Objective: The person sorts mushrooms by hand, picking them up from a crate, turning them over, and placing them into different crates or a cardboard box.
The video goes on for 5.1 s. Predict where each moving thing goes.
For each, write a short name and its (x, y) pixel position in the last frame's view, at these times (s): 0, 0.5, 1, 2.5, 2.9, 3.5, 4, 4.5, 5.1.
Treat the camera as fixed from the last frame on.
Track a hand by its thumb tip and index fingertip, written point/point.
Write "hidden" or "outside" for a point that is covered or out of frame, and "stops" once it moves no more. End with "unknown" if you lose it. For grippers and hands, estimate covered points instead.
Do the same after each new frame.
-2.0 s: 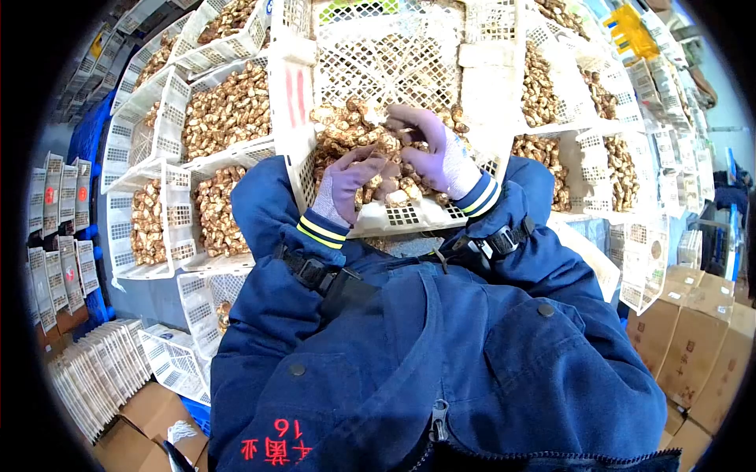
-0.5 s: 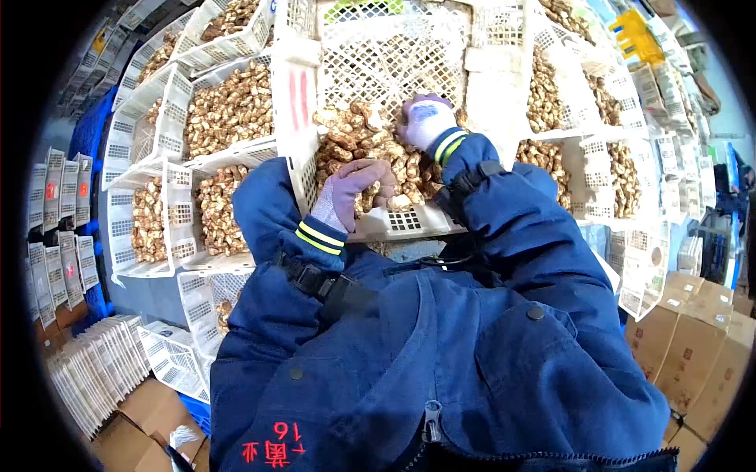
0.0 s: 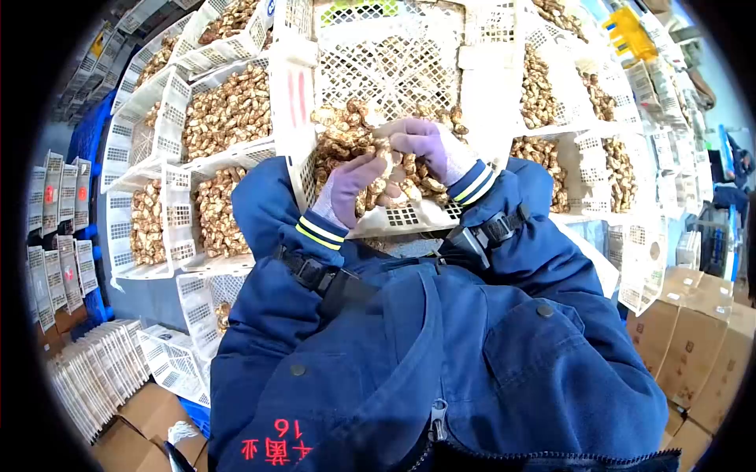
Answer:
handful of brown mushrooms: (371, 192) (289, 131) hidden hidden hidden hidden hidden hidden hidden
handful of brown mushrooms: hidden hidden (369, 193) (364, 177) (365, 179) (379, 197) (362, 173) (364, 193) (370, 197)
brown and cream mushroom: hidden hidden hidden hidden hidden (413, 147) (375, 156) (372, 151) hidden
left hand: (384, 188)/(388, 160) (292, 93)/(312, 96) (389, 188)/(393, 161) (331, 135)/(381, 138) (353, 150)/(379, 146) (390, 167)/(405, 159) (386, 163)/(372, 163) (373, 162)/(387, 164) (392, 212)/(397, 171)
right hand: (397, 143)/(380, 138) (429, 139)/(424, 128) (406, 133)/(394, 128) (432, 128)/(438, 108) (434, 126)/(440, 119) (418, 124)/(408, 106) (386, 152)/(381, 139) (443, 116)/(434, 111) (421, 124)/(421, 108)

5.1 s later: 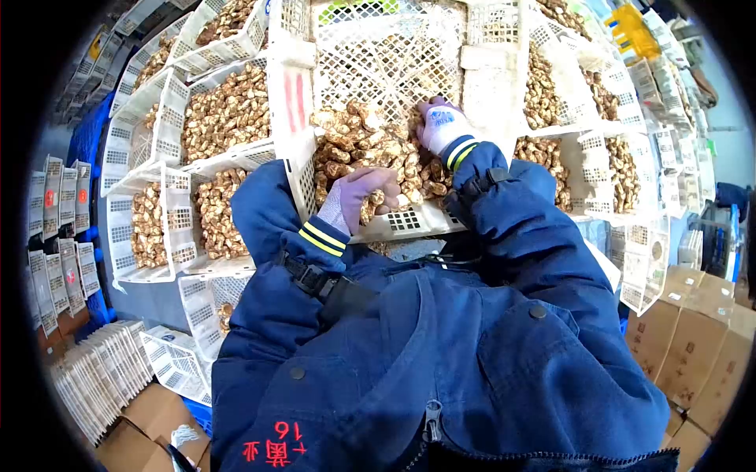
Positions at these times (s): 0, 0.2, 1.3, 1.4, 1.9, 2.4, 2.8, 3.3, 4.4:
handful of brown mushrooms: (371, 204) (371, 202) (375, 219) (356, 192) (372, 195) (368, 195) (368, 204) (365, 204) (319, 177)
brown and cream mushroom: hidden hidden (395, 194) (367, 151) hidden hidden hidden hidden hidden
brown and cream mushroom: hidden hidden hidden hidden hidden hidden hidden (405, 126) (308, 122)
left hand: (393, 218)/(398, 177) (386, 194)/(390, 166) (395, 207)/(410, 193) (362, 169)/(375, 149) (368, 172)/(384, 162) (377, 188)/(383, 172) (379, 181)/(390, 169) (380, 183)/(386, 171) (318, 149)/(344, 135)
right hand: (422, 126)/(423, 109) (428, 128)/(423, 113) (414, 139)/(410, 123) (425, 136)/(425, 125) (404, 154)/(387, 142) (417, 159)/(397, 150) (416, 128)/(408, 116) (406, 126)/(409, 120) (419, 150)/(413, 140)

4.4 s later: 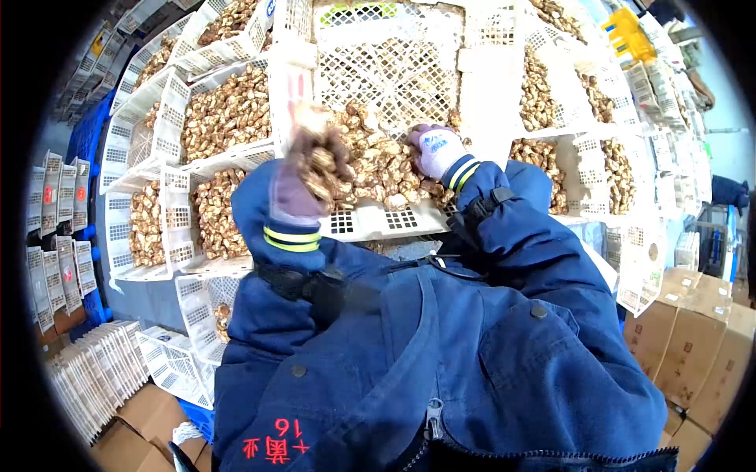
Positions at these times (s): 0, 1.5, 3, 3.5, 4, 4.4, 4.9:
handful of brown mushrooms: (320, 171) (348, 186) (355, 197) (339, 197) (357, 198) stops
long brown mushroom: hidden hidden hidden hidden hidden (381, 131) (364, 143)
left hand: (320, 144)/(345, 131) (367, 185)/(372, 160) (366, 198)/(371, 187) (324, 165)/(344, 151) (365, 180)/(378, 178) (365, 172)/(380, 157) (360, 173)/(375, 165)
right hand: (416, 150)/(410, 141) (384, 122)/(377, 118) (405, 136)/(387, 124) (384, 118)/(378, 102) (371, 115)/(379, 105) (394, 143)/(376, 138) (376, 147)/(376, 157)

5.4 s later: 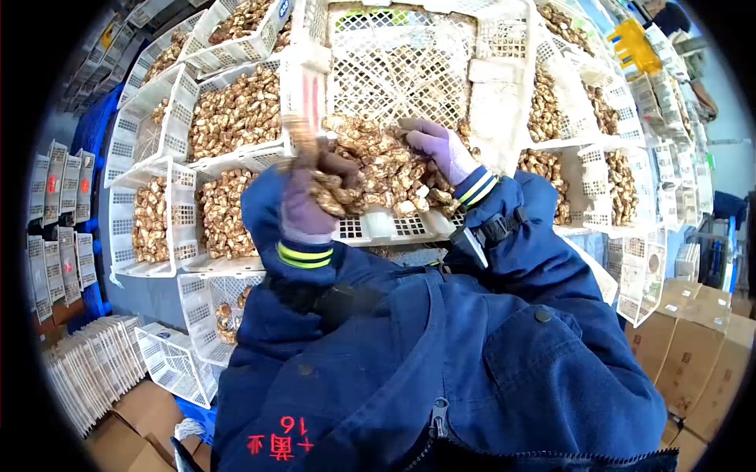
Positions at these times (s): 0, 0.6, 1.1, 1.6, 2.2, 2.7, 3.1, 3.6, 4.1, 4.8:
handful of brown mushrooms: (332, 194) (363, 197) (370, 207) (379, 224) (366, 199) (362, 193) (377, 215) (372, 207) (370, 202) (385, 234)
brown and cream mushroom: hidden hidden (404, 144) (355, 91) hidden hidden hidden hidden hidden hidden
left hand: (308, 152)/(338, 142) (362, 185)/(366, 161) (386, 197)/(398, 178) (392, 202)/(404, 201) (357, 156)/(386, 169) (340, 152)/(382, 163) (382, 178)/(401, 194) (372, 163)/(397, 186) (362, 164)/(382, 172) (406, 206)/(413, 230)
right hand: (409, 137)/(399, 128) (380, 123)/(383, 123) (410, 134)/(393, 129) (366, 110)/(358, 93) (395, 149)/(387, 135) (425, 142)/(409, 141) (412, 149)/(407, 142) (389, 147)/(387, 136) (424, 138)/(400, 133) (386, 162)/(383, 145)

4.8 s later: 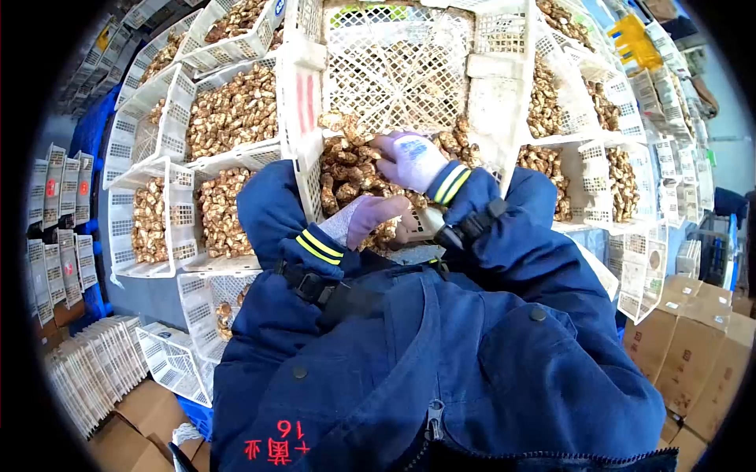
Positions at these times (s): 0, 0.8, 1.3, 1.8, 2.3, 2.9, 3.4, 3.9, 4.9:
handful of brown mushrooms: (380, 234) (381, 232) (373, 208) (348, 181) stops
brown and cream mushroom: hidden hidden hidden hidden (416, 140) (380, 114) hidden hidden hidden
left hand: (402, 206)/(409, 230) (400, 196)/(409, 229) (374, 164)/(401, 182) (320, 151)/(357, 144) (325, 150)/(363, 148) stops
right hand: (382, 160)/(379, 143) (408, 137)/(408, 143) (428, 146)/(424, 144) (390, 160)/(398, 151) (433, 137)/(421, 139) (390, 120)/(384, 104) (398, 145)/(391, 128) (402, 146)/(406, 138) (388, 153)/(389, 145)

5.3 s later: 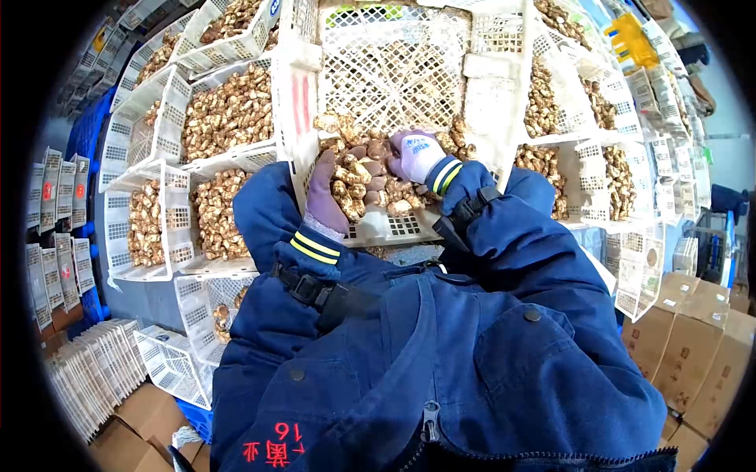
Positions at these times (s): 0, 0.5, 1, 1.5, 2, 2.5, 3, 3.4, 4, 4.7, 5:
brown and cream mushroom: hidden hidden hidden hidden (396, 141) (410, 151) (421, 141) hidden hidden hidden hidden
brown and cream mushroom: hidden hidden hidden hidden hidden hidden hidden hidden hidden (396, 130) (371, 143)
left hand: (324, 151)/(362, 153) (325, 151)/(362, 152) (327, 151)/(364, 153) (317, 151)/(353, 149) (319, 152)/(353, 151) (329, 150)/(365, 154) (334, 152)/(366, 156) (336, 154)/(368, 160) (313, 151)/(349, 143) (312, 152)/(350, 145) (324, 153)/(362, 145)
right hand: (391, 159)/(398, 148) (435, 128)/(406, 130) (424, 142)/(411, 140) (398, 146)/(394, 132) (409, 137)/(396, 128) (417, 157)/(402, 134) (404, 149)/(407, 131) (393, 138)/(390, 127) (389, 141)/(387, 135) (395, 137)/(400, 144) (387, 152)/(367, 128)

